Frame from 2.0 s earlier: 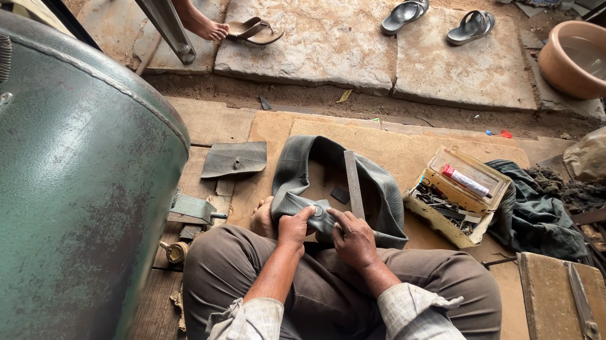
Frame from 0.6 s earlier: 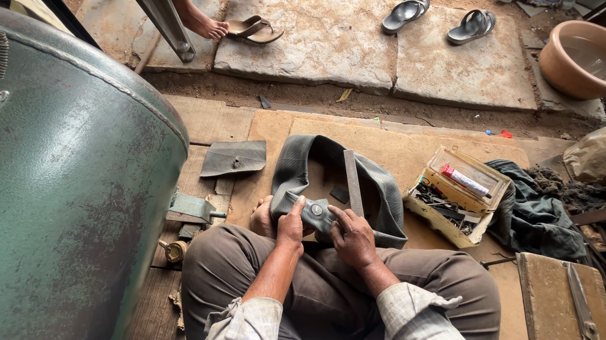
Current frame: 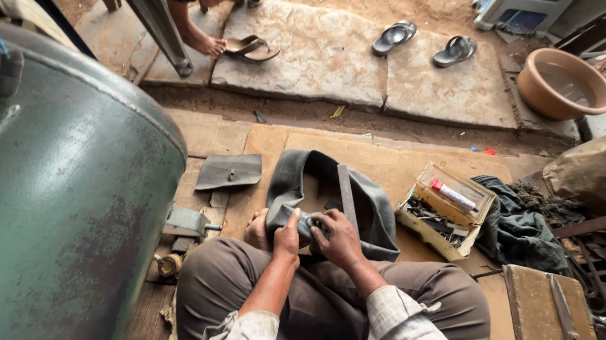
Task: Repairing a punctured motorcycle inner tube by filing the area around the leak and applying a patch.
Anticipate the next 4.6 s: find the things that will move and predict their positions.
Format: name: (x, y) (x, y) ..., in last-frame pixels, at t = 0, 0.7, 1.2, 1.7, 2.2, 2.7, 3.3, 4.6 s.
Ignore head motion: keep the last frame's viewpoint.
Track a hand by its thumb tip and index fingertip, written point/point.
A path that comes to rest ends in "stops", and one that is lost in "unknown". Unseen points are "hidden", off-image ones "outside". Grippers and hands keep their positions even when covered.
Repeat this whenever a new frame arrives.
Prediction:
small round blue-backed patch: (312, 222) (350, 217) (467, 271) (463, 271) (422, 265) (381, 258) (341, 251) (339, 257)
left hand: (296, 210)/(305, 218) (298, 208)/(306, 220) (297, 209)/(303, 215) (297, 209)/(285, 206) (298, 208)/(287, 205) (302, 227)/(304, 233) (337, 249)/(340, 251) (337, 259)/(338, 260)
right hand: (314, 229)/(315, 217) (354, 214)/(351, 218) (473, 266)/(475, 266) (475, 275)/(473, 264) (459, 295)/(461, 284) (395, 266)/(389, 258) (349, 247)/(345, 242) (348, 255)/(341, 256)

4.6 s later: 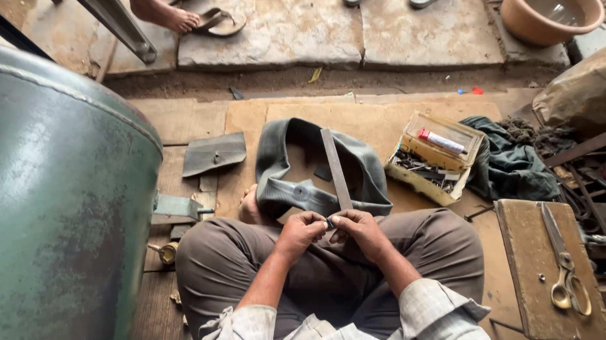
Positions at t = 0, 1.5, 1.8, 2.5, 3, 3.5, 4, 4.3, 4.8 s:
small round blue-backed patch: (329, 223) (330, 223) (329, 222) (326, 223) (326, 219) (325, 223) (372, 168) (446, 143) (443, 149)
left hand: (325, 225)/(327, 226) (323, 224)/(325, 223) (322, 224)/(324, 223) (325, 215)/(324, 221) (325, 215)/(324, 226) (326, 217)/(328, 226) (323, 218)/(323, 211) (324, 220)/(322, 218) (320, 227)/(320, 228)
right hand: (336, 219)/(329, 221) (334, 215)/(332, 218) (338, 211)/(332, 213) (335, 215)/(331, 208) (332, 216)/(329, 207) (335, 215)/(333, 207) (385, 160)/(384, 154) (456, 135)/(456, 132) (453, 139)/(451, 138)

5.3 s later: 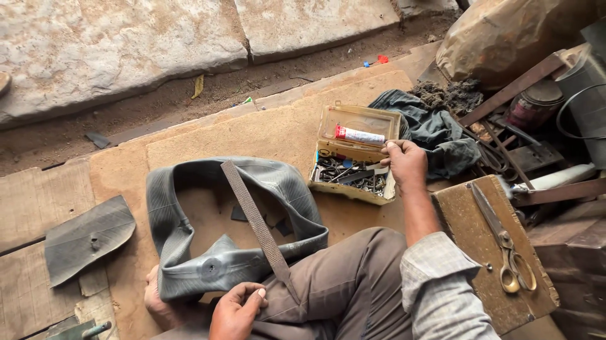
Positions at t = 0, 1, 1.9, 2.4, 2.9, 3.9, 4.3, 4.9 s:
long flat metal file: (261, 230) (269, 232) (281, 223) (270, 265) (291, 294) (230, 234) (251, 281) (253, 288)
left hand: (262, 290)/(264, 289) (262, 288)/(264, 286) (192, 291)/(198, 293) (210, 295)/(216, 294) (234, 290)/(230, 288) (234, 295)/(230, 300) stops
right hand: (390, 142)/(385, 144) (279, 261)/(283, 252) (289, 275)/(293, 262) (290, 324)/(281, 318) outside/(310, 315) (230, 283)/(233, 250) outside/(265, 306) outside/(268, 313)

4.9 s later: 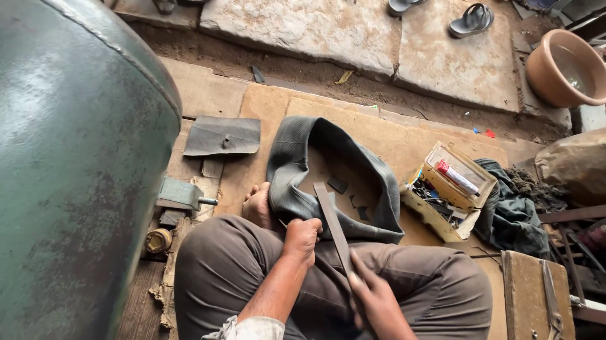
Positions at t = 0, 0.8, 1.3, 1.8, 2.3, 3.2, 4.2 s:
grey rubber inner tube: (311, 205) (313, 206) (316, 205) (323, 209) (323, 208) (329, 206) (342, 208)
long flat metal file: (336, 231) (328, 196) (339, 229) (343, 221) (336, 244) stops
left hand: (320, 227)/(318, 228) (319, 228)/(320, 230) (320, 224)/(319, 223) (314, 205)/(320, 214) (307, 205)/(312, 214) (311, 202)/(317, 208) (334, 228)/(326, 193)
right hand: (350, 276)/(350, 251) (336, 228)/(340, 207) (352, 275)/(353, 249) (350, 261)/(356, 241) (366, 244)/(373, 248) (445, 207)/(441, 202) (378, 205)/(369, 200)

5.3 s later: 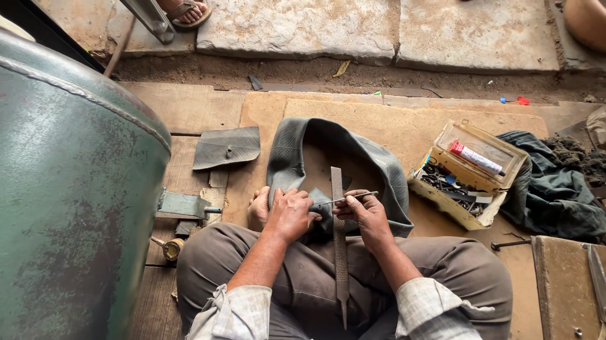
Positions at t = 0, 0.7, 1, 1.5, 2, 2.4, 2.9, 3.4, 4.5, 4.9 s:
thin metal pick tool: (347, 197) (347, 200) (347, 200) (350, 198) (348, 200) (349, 199) (349, 200) (353, 204) stops
right hand: (351, 196)/(346, 196) (352, 198)/(345, 198) (352, 199)/(345, 198) (356, 199)/(350, 198) (350, 198)/(345, 197) (351, 199)/(347, 197) (351, 199)/(346, 198) (341, 206)/(336, 204) stops

